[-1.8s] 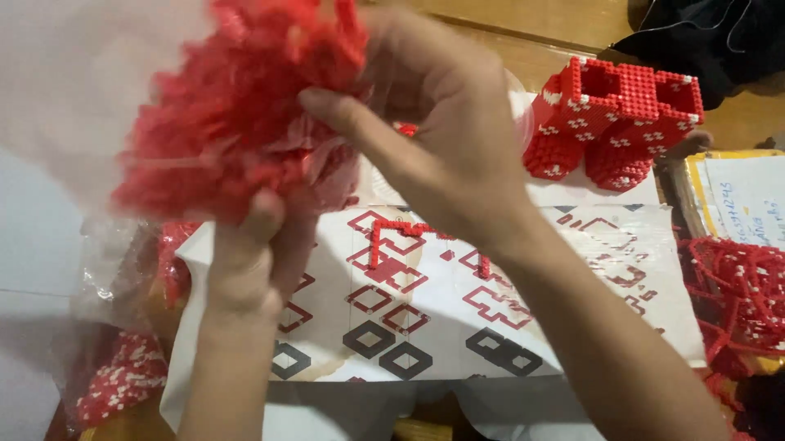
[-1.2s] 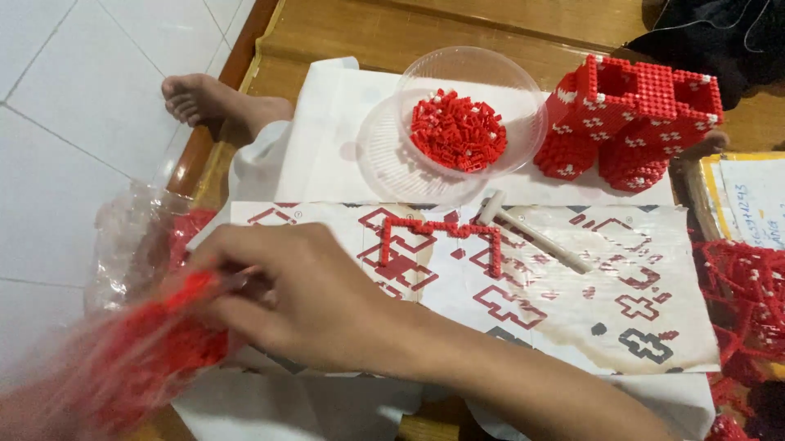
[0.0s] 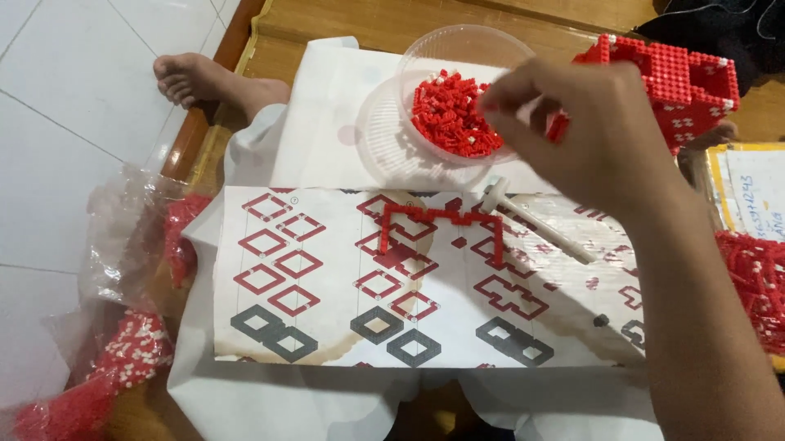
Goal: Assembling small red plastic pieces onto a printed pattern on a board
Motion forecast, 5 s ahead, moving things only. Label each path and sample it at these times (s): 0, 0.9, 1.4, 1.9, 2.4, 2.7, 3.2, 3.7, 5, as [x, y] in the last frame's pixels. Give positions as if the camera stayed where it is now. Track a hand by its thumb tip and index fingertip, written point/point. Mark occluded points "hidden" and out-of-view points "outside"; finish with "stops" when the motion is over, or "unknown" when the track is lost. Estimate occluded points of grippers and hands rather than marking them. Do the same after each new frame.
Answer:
tiny red brick: [483, 108] [519, 198] hidden hidden hidden hidden hidden hidden [477, 249]
left hand: [88, 368]/[46, 352] [389, 212]/[406, 190] [381, 212]/[406, 193] [374, 194]/[390, 175] [378, 198]/[393, 184] [368, 194]/[390, 178] [373, 201]/[386, 183] [372, 199]/[385, 187] [465, 265]/[464, 249]
right hand: [492, 120]/[487, 115] [518, 203]/[520, 193] [506, 220]/[512, 216] [497, 228]/[500, 219] [503, 226]/[508, 219] [497, 233]/[503, 227] [504, 228]/[523, 229] [508, 231]/[528, 230] [500, 246]/[497, 237]

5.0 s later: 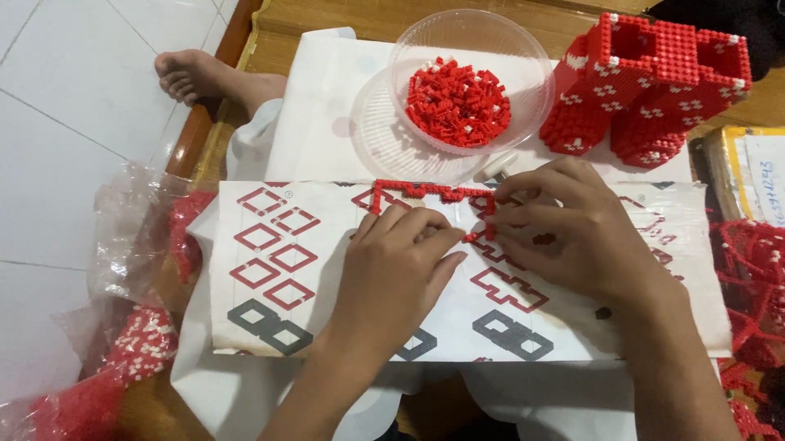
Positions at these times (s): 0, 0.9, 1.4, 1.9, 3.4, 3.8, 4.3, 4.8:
small white plastic hammer: [500, 167] [500, 167] [500, 167] [500, 167] [500, 167] [500, 167] [544, 186] [555, 242]
left hand: [460, 254]/[458, 238] [468, 249]/[469, 242] [469, 247]/[474, 237] [450, 236]/[468, 240] [443, 246]/[465, 254] [459, 261]/[475, 242] [470, 253]/[470, 227] [473, 246]/[477, 237]
right hand: [496, 234]/[492, 226] [489, 245]/[486, 231] [488, 250]/[486, 240] [489, 247]/[491, 243] [489, 248]/[487, 241] [520, 213]/[524, 195] [547, 188]/[551, 175] [549, 243]/[555, 244]

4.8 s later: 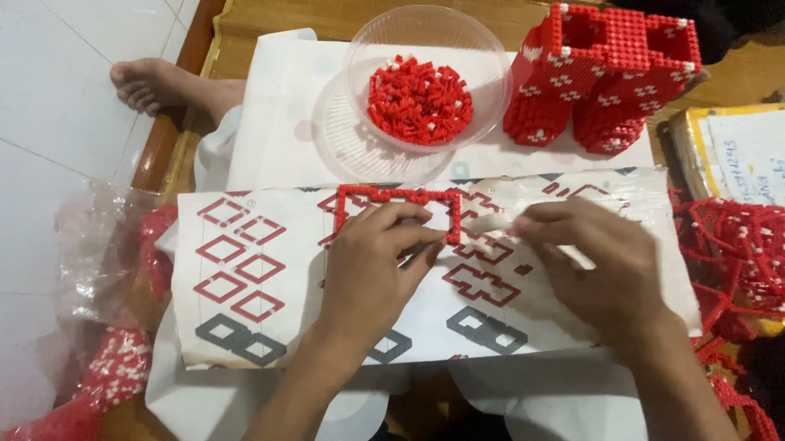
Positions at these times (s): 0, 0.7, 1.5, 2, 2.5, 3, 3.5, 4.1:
red brick frame: [400, 195] [400, 193] [400, 193] [400, 193] [400, 193] [445, 202] [399, 193] [398, 196]
small white plastic hammer: [521, 233] [543, 200] [541, 198] [543, 198] [540, 196] [570, 213] stops
tiny red brick: hidden hidden hidden hidden hidden hidden [426, 242] [442, 239]
left hand: [442, 241]/[445, 232] [391, 102]/[387, 108] [425, 119]/[457, 121] [431, 109]/[454, 111] [450, 91]/[451, 92] [427, 219]/[434, 206] [425, 249]/[430, 233] [430, 242]/[434, 233]
right hand: [516, 234]/[521, 235] [537, 208]/[543, 195] [538, 207]/[541, 196] [537, 207]/[542, 196] [541, 203]/[540, 192] [477, 242]/[477, 219] [455, 245]/[453, 234] [454, 244]/[451, 233]

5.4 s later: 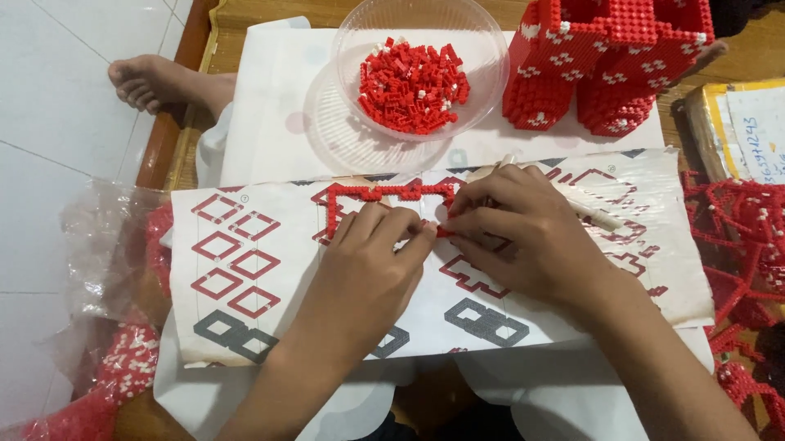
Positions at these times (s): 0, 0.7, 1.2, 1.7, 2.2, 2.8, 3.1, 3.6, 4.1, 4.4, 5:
red brick frame: [391, 191] [391, 191] [394, 196] [388, 194] [393, 195] [393, 195] [393, 195] [388, 203] [383, 209] stops
small white plastic hammer: [572, 203] [529, 211] [444, 241] [522, 196] [529, 192] [532, 191] [534, 191] [551, 201] stops
tiny red brick: hidden hidden hidden hidden hidden hidden [360, 153] [369, 276] [378, 258] [410, 250] [416, 250]
left hand: [414, 248]/[426, 233] [412, 249]/[411, 234] [409, 252]/[415, 241] [416, 244]/[416, 224] [388, 49]/[425, 36] [436, 26]/[437, 21] [360, 157]/[363, 138] [367, 285]/[365, 275] [370, 270]/[380, 254] [374, 256]/[404, 242] [391, 253]/[414, 245]
right hand: [452, 238]/[452, 232] [498, 217]/[496, 212] [462, 239]/[442, 235] [517, 201]/[512, 193] [523, 192]/[517, 180] [524, 192]/[528, 182] [524, 187]/[535, 180] [434, 247]/[431, 236] [425, 254]/[422, 243] stops

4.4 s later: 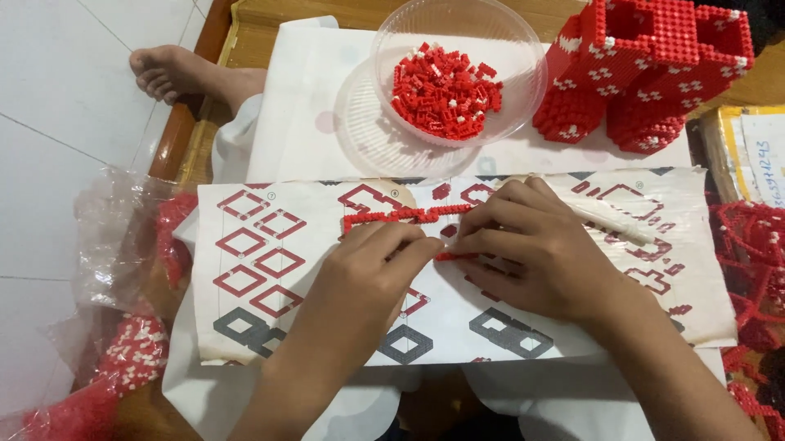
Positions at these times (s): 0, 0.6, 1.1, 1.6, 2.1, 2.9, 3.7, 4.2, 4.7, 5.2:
left hand: [403, 260]/[436, 247] [420, 258]/[446, 251] [427, 258]/[444, 249] [425, 260]/[443, 251] [419, 264]/[444, 252] [422, 258]/[443, 253] [427, 259]/[440, 254] [418, 263]/[440, 255] [421, 263]/[438, 258] [425, 261]/[437, 259]

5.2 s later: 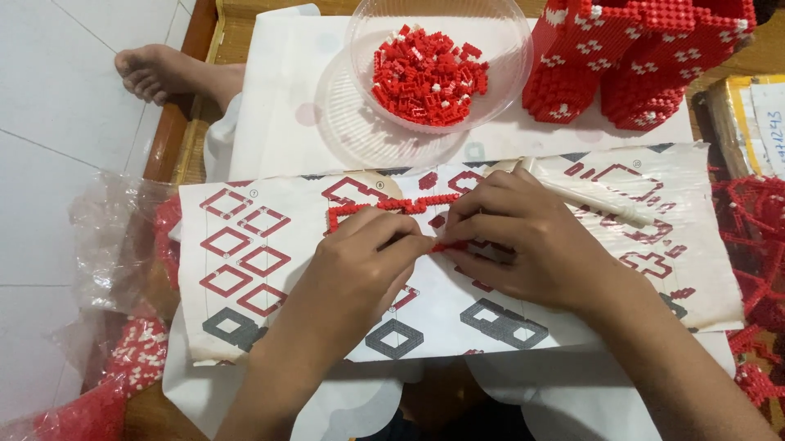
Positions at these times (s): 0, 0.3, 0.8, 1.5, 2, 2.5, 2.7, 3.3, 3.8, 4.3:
red brick frame: [395, 205] [396, 205] [395, 207] [397, 187] [395, 184] [399, 184] [400, 184] [401, 185] [414, 183] [402, 190]
tiny red brick: hidden hidden hidden hidden hidden hidden hidden hidden [402, 181] [390, 249]
left hand: [411, 253]/[422, 250] [398, 249]/[423, 249] [388, 267]/[425, 239] [337, 219]/[341, 181] [333, 217]/[337, 178] [391, 81]/[403, 87] [429, 68]/[452, 86] [435, 78]/[454, 83] [394, 194]/[409, 176] [378, 263]/[391, 250]
right hand: [443, 251]/[440, 243] [443, 252]/[442, 245] [440, 251]/[447, 252] [441, 235]/[445, 227] [449, 227]/[446, 221] [465, 208]/[466, 204] [468, 207]/[472, 205] [469, 210]/[471, 206] [461, 207]/[470, 204] [431, 242]/[430, 229]

